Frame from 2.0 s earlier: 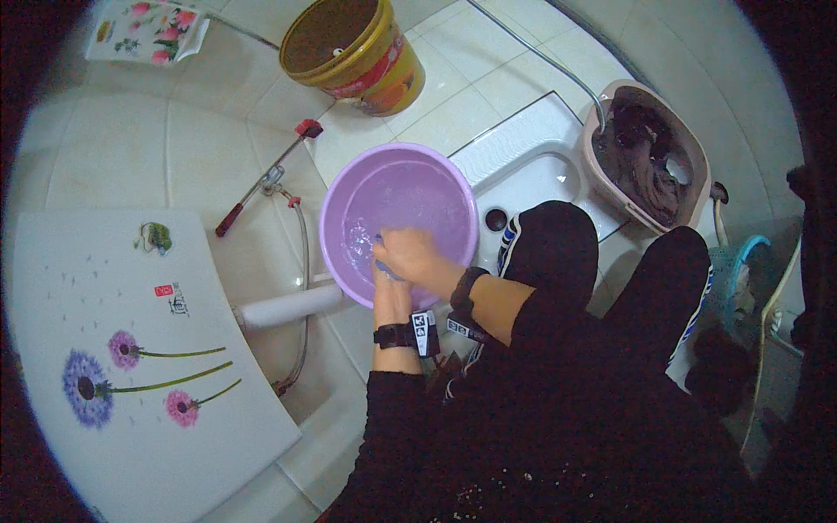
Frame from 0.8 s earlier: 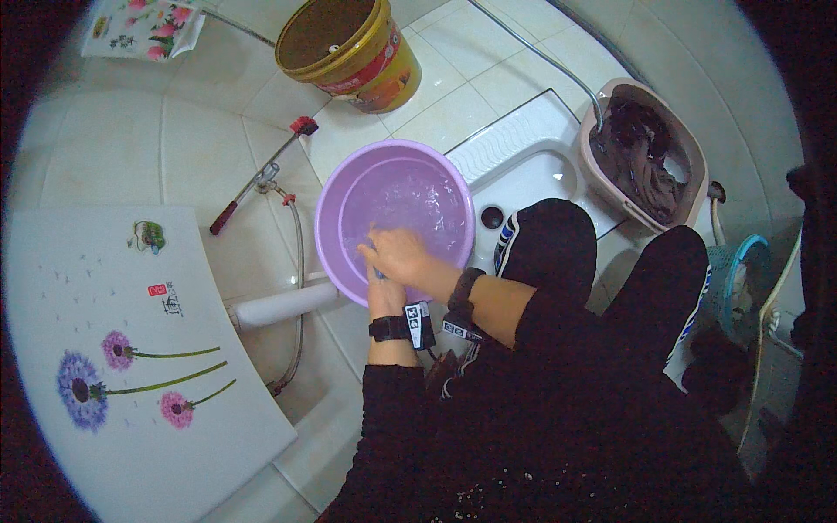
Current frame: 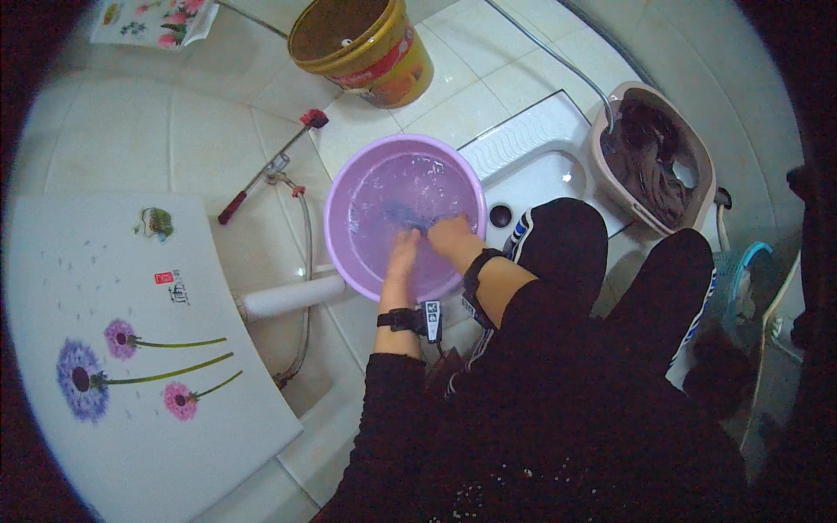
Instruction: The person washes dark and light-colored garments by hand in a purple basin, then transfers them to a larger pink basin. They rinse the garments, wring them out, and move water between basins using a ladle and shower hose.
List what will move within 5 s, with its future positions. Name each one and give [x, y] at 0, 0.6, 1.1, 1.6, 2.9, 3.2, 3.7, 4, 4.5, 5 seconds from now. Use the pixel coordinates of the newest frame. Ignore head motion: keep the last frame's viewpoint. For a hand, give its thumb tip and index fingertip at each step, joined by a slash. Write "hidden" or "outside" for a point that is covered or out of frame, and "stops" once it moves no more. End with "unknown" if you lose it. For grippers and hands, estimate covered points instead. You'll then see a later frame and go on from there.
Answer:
small blue cloth: [411, 218] [397, 229] [407, 232] [403, 232] [406, 224] [397, 228] [414, 243] [401, 220] [402, 231] [414, 246]
left hand: [416, 231]/[405, 231] [404, 246]/[399, 238] [380, 222]/[386, 222] [400, 228]/[414, 227] [406, 224]/[415, 225] [401, 238]/[408, 232] [395, 225]/[404, 223] [403, 229]/[394, 228] [384, 230]/[402, 226] [391, 224]/[404, 223]
right hand: [435, 241]/[438, 238] [377, 252]/[385, 240] [428, 192]/[435, 186] [400, 230]/[399, 228] [412, 231]/[416, 228] [380, 246]/[389, 242] [417, 209]/[427, 206] [427, 236]/[428, 229] [381, 247]/[388, 245] [413, 213]/[419, 213]

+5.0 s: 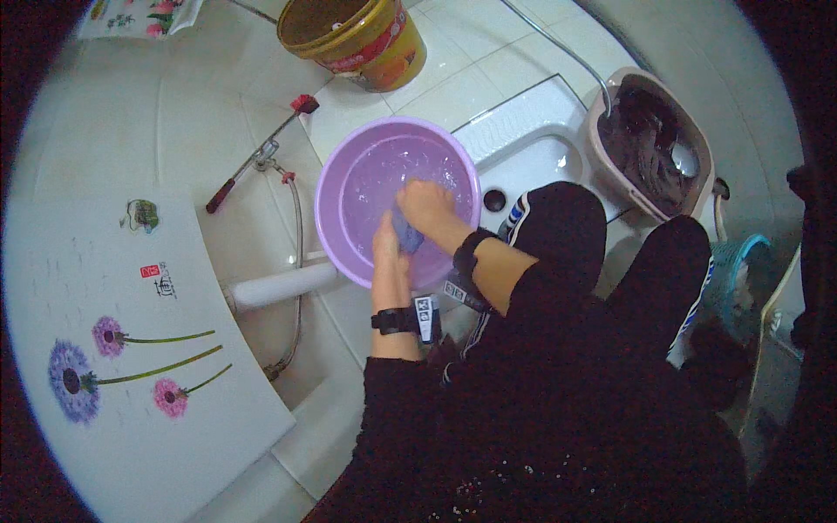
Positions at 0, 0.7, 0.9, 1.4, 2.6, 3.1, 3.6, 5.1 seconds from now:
small blue cloth: [407, 231] [387, 246] [377, 248] [397, 199] [392, 215] [383, 220] [381, 228] [624, 197]
left hand: [383, 209]/[397, 207] [390, 220]/[398, 215] [400, 231]/[399, 222] [365, 210]/[358, 208] [366, 189]/[368, 186] [364, 195]/[374, 172] [362, 176]/[373, 174] [390, 209]/[388, 211]
right hand: [405, 197]/[411, 197] [376, 230]/[381, 229] [375, 233]/[381, 234] [420, 182]/[422, 178] [375, 179]/[383, 198] [372, 239]/[378, 232] [383, 246]/[383, 225] [629, 221]/[640, 200]

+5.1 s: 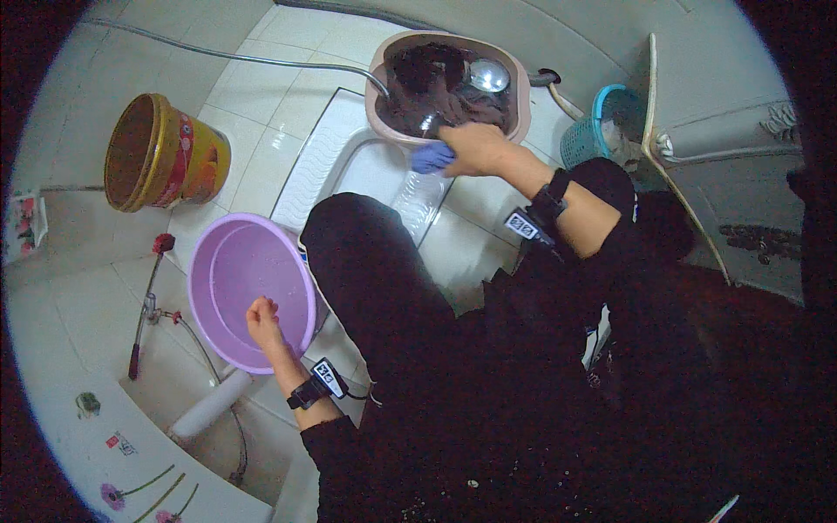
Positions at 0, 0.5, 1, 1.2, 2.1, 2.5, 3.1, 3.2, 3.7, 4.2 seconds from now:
small blue cloth: [432, 158] [510, 195] [487, 179] stops
purple plastic bucket: [254, 290] [254, 290] [257, 286] [257, 289] [260, 295] [264, 296] [219, 257] [204, 243] [127, 164] [114, 148]
left hand: [260, 297]/[261, 300] [286, 327]/[285, 331] [290, 344]/[300, 346] [292, 342]/[294, 344] [303, 369]/[321, 382] [319, 368]/[329, 373] [277, 359]/[284, 361] [258, 354]/[264, 356] [131, 283]/[146, 289] [117, 218]/[129, 224]
right hand: [450, 174]/[450, 148] [488, 185]/[485, 161] [427, 198]/[419, 186] [448, 219]/[445, 212] [293, 222]/[301, 212] [259, 230]/[265, 218] [237, 169]/[244, 159] [229, 146]/[238, 137] [201, 44]/[211, 55] [159, 42]/[172, 67]

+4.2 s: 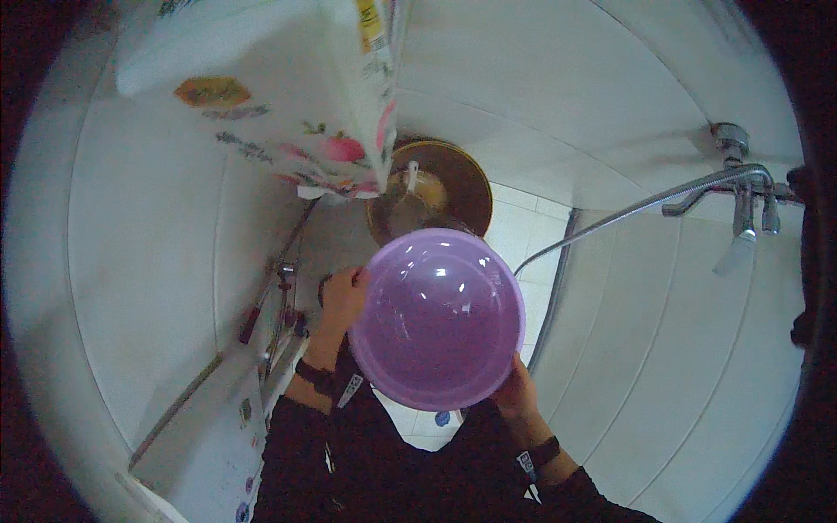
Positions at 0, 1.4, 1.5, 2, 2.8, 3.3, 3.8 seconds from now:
purple plastic bucket: [437, 318] [449, 288] [448, 290] [443, 297] [443, 281] [433, 290] [426, 303]
left hand: [364, 274]/[360, 272] [427, 368]/[424, 325] [439, 360]/[430, 325] [423, 266]/[405, 249] [401, 213]/[381, 198] [379, 237]/[361, 233] [376, 338]/[380, 323]
right hand: [517, 355]/[496, 350] [536, 296]/[516, 292] [536, 293]/[516, 289] [527, 240]/[510, 237] [686, 303]/[678, 293] [671, 315]/[663, 301] [514, 436]/[507, 432]

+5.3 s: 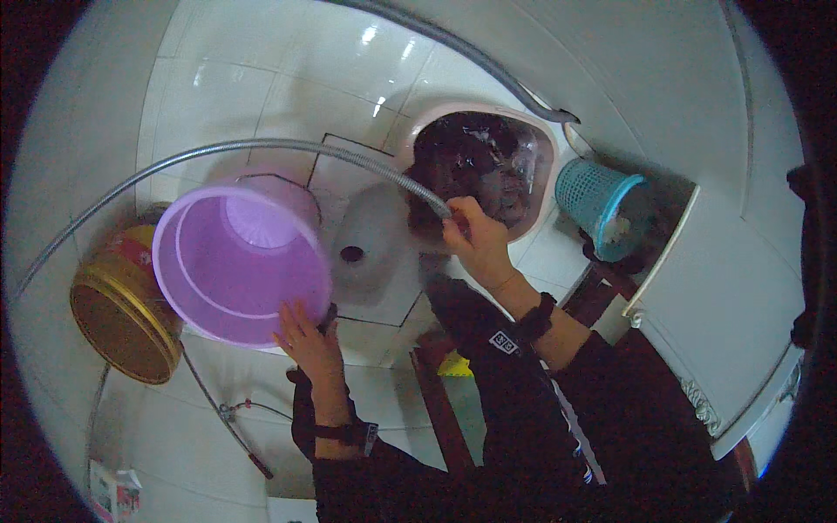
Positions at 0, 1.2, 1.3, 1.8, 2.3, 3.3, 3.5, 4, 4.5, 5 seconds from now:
chrome shower head with hose: [519, 170] [515, 170] [513, 168] [516, 152] [552, 153] [232, 265] [160, 319] [79, 415] [82, 435] [93, 467]
left hand: [323, 323]/[300, 302] [467, 279]/[467, 264] [466, 281]/[467, 266] [465, 291]/[469, 279] [439, 316]/[430, 295] outside outside outside outside outside
right hand: [447, 223]/[451, 208] [497, 222]/[494, 197] [502, 221]/[502, 194] [500, 190]/[497, 197] [520, 187]/[518, 197] [407, 469]/[440, 440] [385, 515]/[394, 494] outside unknown

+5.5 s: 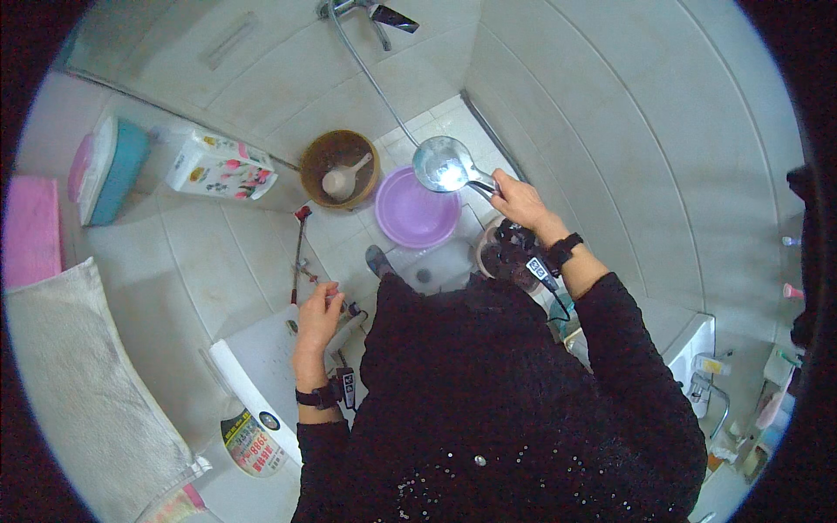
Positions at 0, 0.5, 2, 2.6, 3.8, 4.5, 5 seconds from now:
chrome shower head with hose: [442, 163] [437, 145] [416, 166] [430, 191] [439, 176] [428, 182] [431, 195]
left hand: [341, 296]/[334, 286] [341, 300]/[334, 289] [350, 313]/[342, 306] [357, 317]/[351, 309] [352, 304]/[346, 294] [390, 156]/[383, 135] [428, 48]/[425, 40]
right hand: [495, 195]/[498, 184] [483, 187]/[487, 177] [467, 192]/[470, 181] [482, 208]/[481, 196] [487, 203]/[489, 193] [480, 207]/[483, 194] [481, 221]/[480, 203]

